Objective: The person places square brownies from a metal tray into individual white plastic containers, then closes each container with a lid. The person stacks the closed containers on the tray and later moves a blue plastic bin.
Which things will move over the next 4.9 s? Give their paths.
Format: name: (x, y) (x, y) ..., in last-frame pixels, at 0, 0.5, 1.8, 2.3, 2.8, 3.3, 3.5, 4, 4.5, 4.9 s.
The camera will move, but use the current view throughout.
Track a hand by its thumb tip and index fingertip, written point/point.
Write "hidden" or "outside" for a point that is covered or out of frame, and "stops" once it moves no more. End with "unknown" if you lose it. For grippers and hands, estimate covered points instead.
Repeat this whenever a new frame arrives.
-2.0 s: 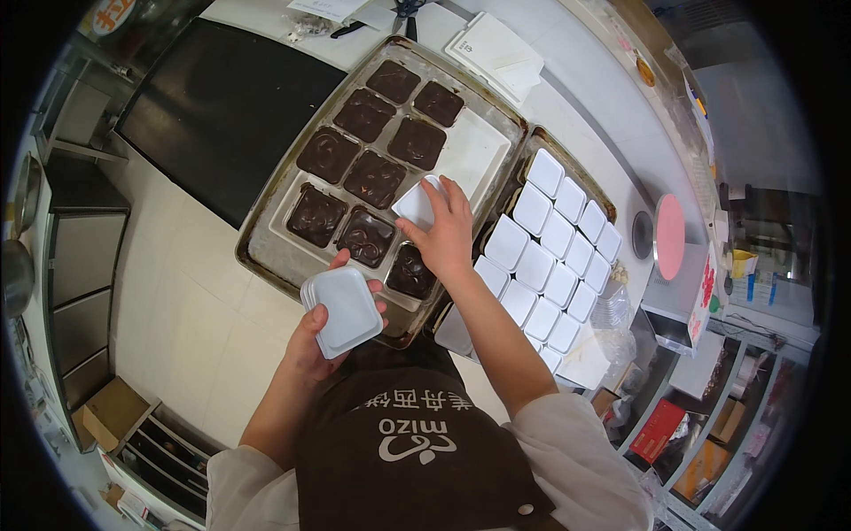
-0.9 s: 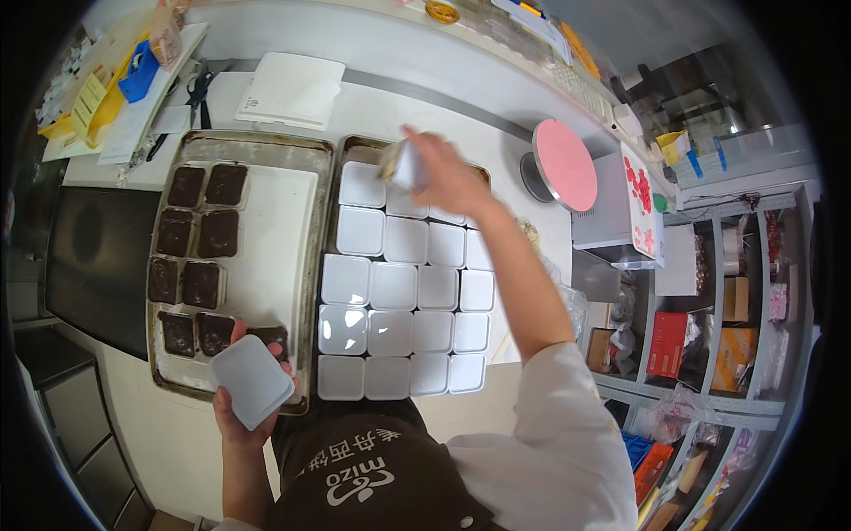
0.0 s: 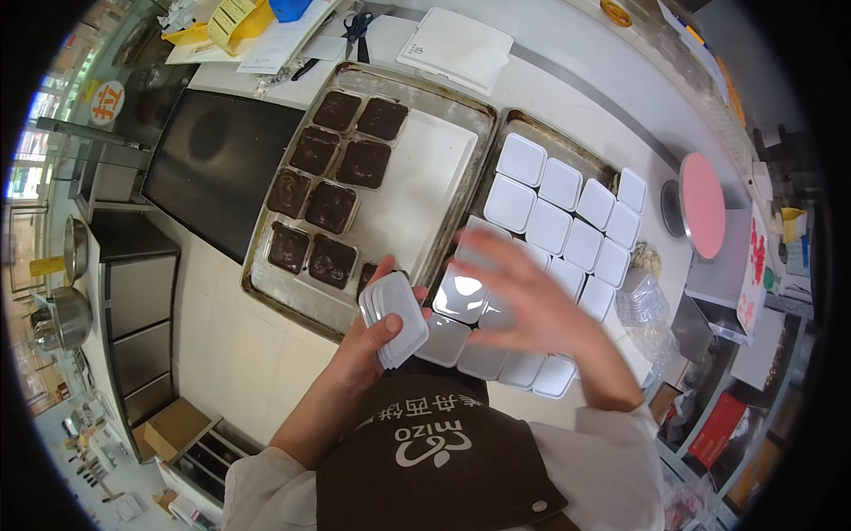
square brownie container: (371, 277) (371, 277) (371, 277) (385, 279) (599, 154) (601, 167) stops
stack of white lids: (394, 319) (300, 360) (318, 350) (307, 345) (352, 336) (377, 325) (351, 330) (277, 326) (267, 316) (279, 321)
white square lid: hidden (322, 367) (388, 280) (395, 277) (605, 150) (602, 166) stops
white square lid: hidden hidden hidden hidden hidden hidden (372, 329) (337, 267) (351, 270) (355, 268)
left hand: (392, 319)/(389, 263) (275, 354)/(341, 301) (301, 334)/(335, 313) (282, 330)/(328, 303) (320, 328)/(356, 291) (351, 319)/(374, 278) (337, 319)/(364, 276) (263, 309)/(292, 289) (251, 295)/(281, 279) (264, 303)/(292, 281)
right hand: (480, 324)/(462, 260) (329, 397)/(305, 346) (387, 313)/(380, 271) (405, 308)/(392, 243) (606, 178)/(603, 125) (561, 209)/(548, 149) (397, 356)/(352, 290) (336, 296)/(326, 250) (348, 300)/(340, 263) (354, 302)/(345, 256)

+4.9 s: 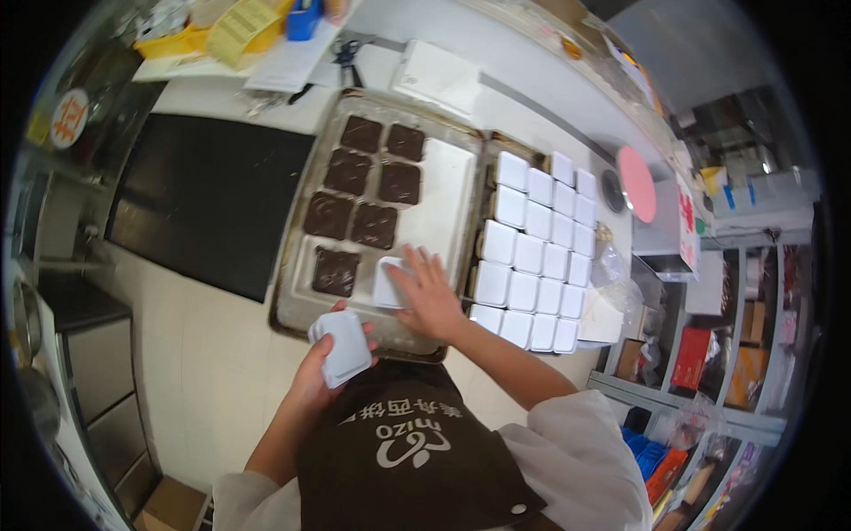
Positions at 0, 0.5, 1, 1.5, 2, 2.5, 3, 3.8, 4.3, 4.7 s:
square brownie container: (392, 284) (532, 149) (539, 158) stops
stack of white lids: (342, 346) (408, 344) (432, 346) (416, 337) (342, 359) (310, 358) (271, 335) (308, 363) (317, 379) (311, 369)
white square lid: (392, 281) (533, 148) (540, 157) stops
left hand: (326, 330)/(341, 304) (396, 342)/(391, 303) (424, 342)/(406, 304) (411, 329)/(402, 284) (324, 357)/(344, 298) (283, 361)/(316, 296) (239, 334)/(265, 290) (331, 413)/(299, 288) (347, 432)/(292, 303) (347, 415)/(270, 302)
right hand: (396, 314)/(385, 271) (531, 176)/(533, 131) (537, 174)/(530, 141) (439, 369)/(399, 318) (369, 395)/(334, 346) (353, 385)/(328, 346) (357, 354)/(335, 292) (350, 433)/(330, 381) (363, 440)/(353, 419) (356, 416)/(347, 405)

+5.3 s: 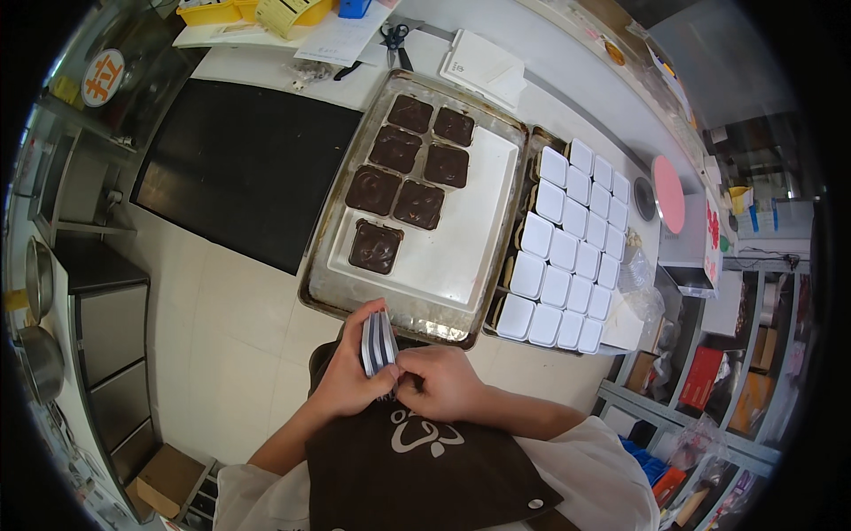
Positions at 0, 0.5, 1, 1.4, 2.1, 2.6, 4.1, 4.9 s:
stack of white lids: (379, 345) (385, 356) (383, 359) (383, 360) (384, 356) (388, 356) (396, 354) (412, 339)
left hand: (394, 367)/(373, 297) (403, 371)/(387, 312) (395, 379)/(386, 317) (390, 381)/(387, 316) (392, 375)/(389, 314) (400, 390)/(395, 319) (399, 390)/(412, 325) (419, 372)/(424, 312)
right hand: (400, 382)/(406, 375) (404, 386)/(398, 387) (402, 390)/(393, 391) (398, 392)/(391, 395) (399, 390)/(394, 388) (398, 395)/(393, 395) (405, 397)/(410, 386) (425, 374)/(423, 369)

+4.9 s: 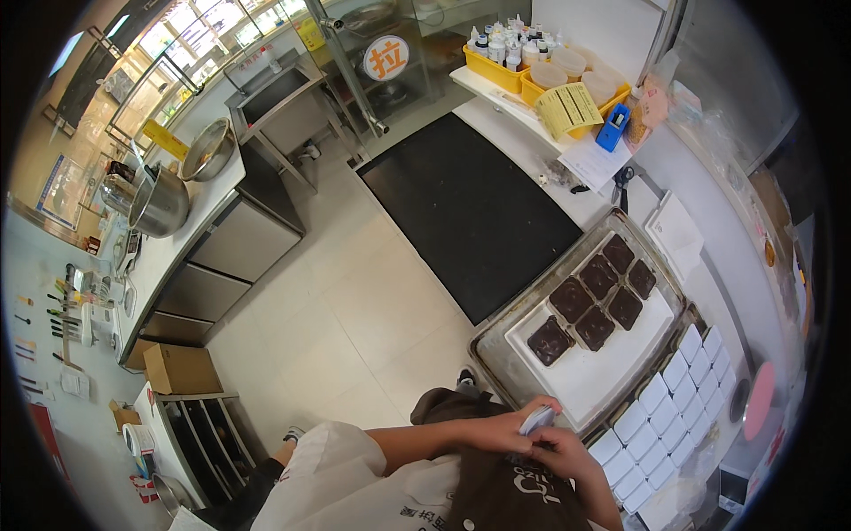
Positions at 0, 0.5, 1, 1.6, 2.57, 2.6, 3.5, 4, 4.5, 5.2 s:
stack of white lids: (536, 421) (535, 426) (535, 421) (537, 424) (508, 414) (506, 411) (477, 386) (490, 388) (506, 382) (531, 384)
white square lid: hidden hidden hidden hidden (544, 415) (546, 413) (538, 340) (547, 336) (556, 339) (556, 339)
white square lid: hidden hidden hidden hidden hidden hidden hidden hidden (559, 360) (594, 326)
left hand: (526, 447)/(558, 406) (522, 453)/(559, 410) (522, 446)/(560, 407) (524, 434)/(561, 403) (506, 410)/(537, 397) (504, 408)/(535, 396) (467, 372)/(492, 363) (481, 374)/(506, 364) (504, 364)/(523, 360) (546, 380)/(547, 344)
right hand: (525, 453)/(525, 448) (520, 457)/(527, 449) (517, 452)/(527, 450) (525, 451)/(532, 453) (518, 440)/(538, 423) (519, 438)/(538, 420) (541, 364)/(533, 341) (530, 370)/(531, 336) (544, 390)/(557, 347) (577, 347)/(588, 320)

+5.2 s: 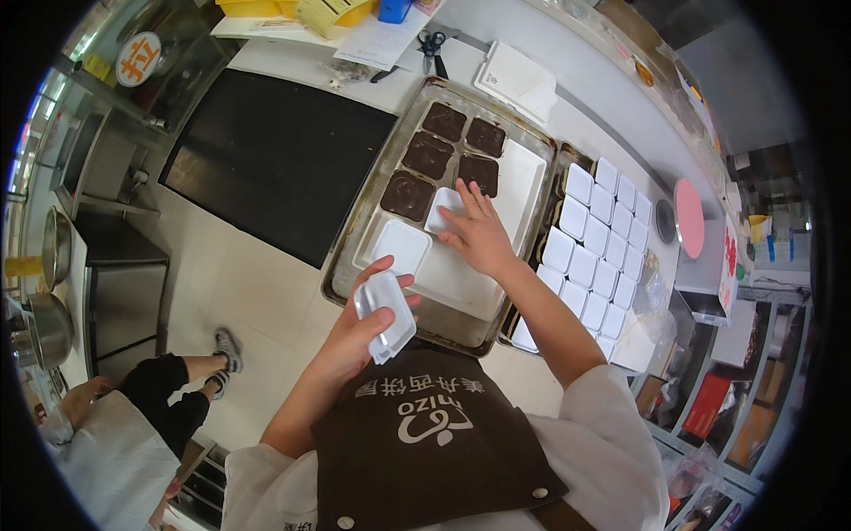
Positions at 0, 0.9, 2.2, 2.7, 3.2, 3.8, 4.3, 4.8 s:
stack of white lids: (386, 316) (425, 256) (376, 217) (364, 214) (409, 198) (414, 198) (421, 194) (421, 194)
white square lid: hidden hidden (498, 128) (483, 133) stops
left hand: (391, 309)/(389, 259) (424, 246)/(409, 228) (363, 198)/(393, 205) (340, 190)/(351, 208) (387, 179)/(387, 178) (396, 183)/(391, 162) (432, 210)/(421, 167) (458, 239)/(461, 195)
right hand: (439, 239)/(440, 205) (467, 203)/(462, 168) (489, 165)/(491, 123) (481, 160)/(476, 137) (475, 152)/(474, 129) (467, 138)/(481, 110) (460, 132)/(482, 107) (559, 305)/(592, 282)

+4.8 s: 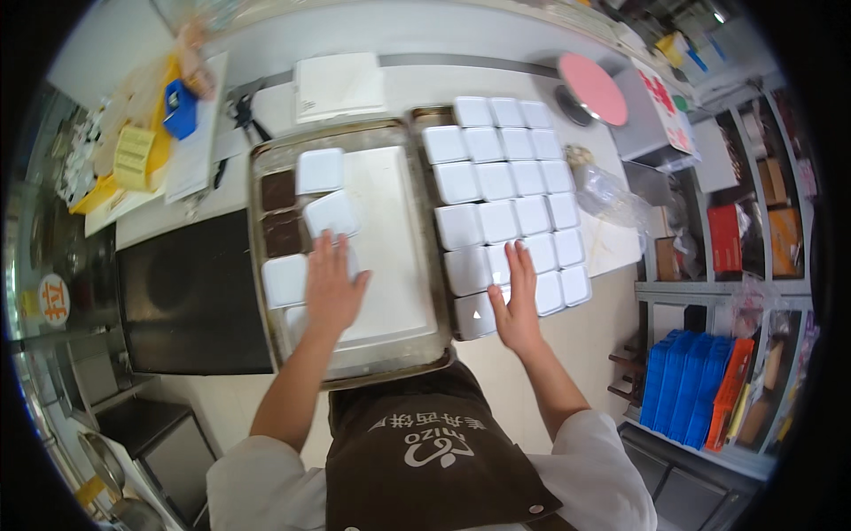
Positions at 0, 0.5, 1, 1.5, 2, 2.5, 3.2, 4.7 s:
clear plastic bag of lids: (608, 196) (608, 196) (581, 204) (594, 198) (590, 199) (594, 199) (602, 202) (649, 295)
left hand: (363, 275)/(339, 238) (378, 261)/(368, 226) (586, 250)/(589, 231) (584, 207)/(590, 183) (587, 220)/(593, 187) (583, 219)/(590, 184) (576, 217)/(585, 179) (483, 429)/(476, 381)
right hand: (484, 285)/(505, 242) (603, 265)/(606, 251) (642, 216)/(640, 213) (606, 227)/(596, 216) (586, 217)/(581, 200) (587, 214)/(584, 201) (629, 234)/(626, 224) (520, 433)/(481, 425)

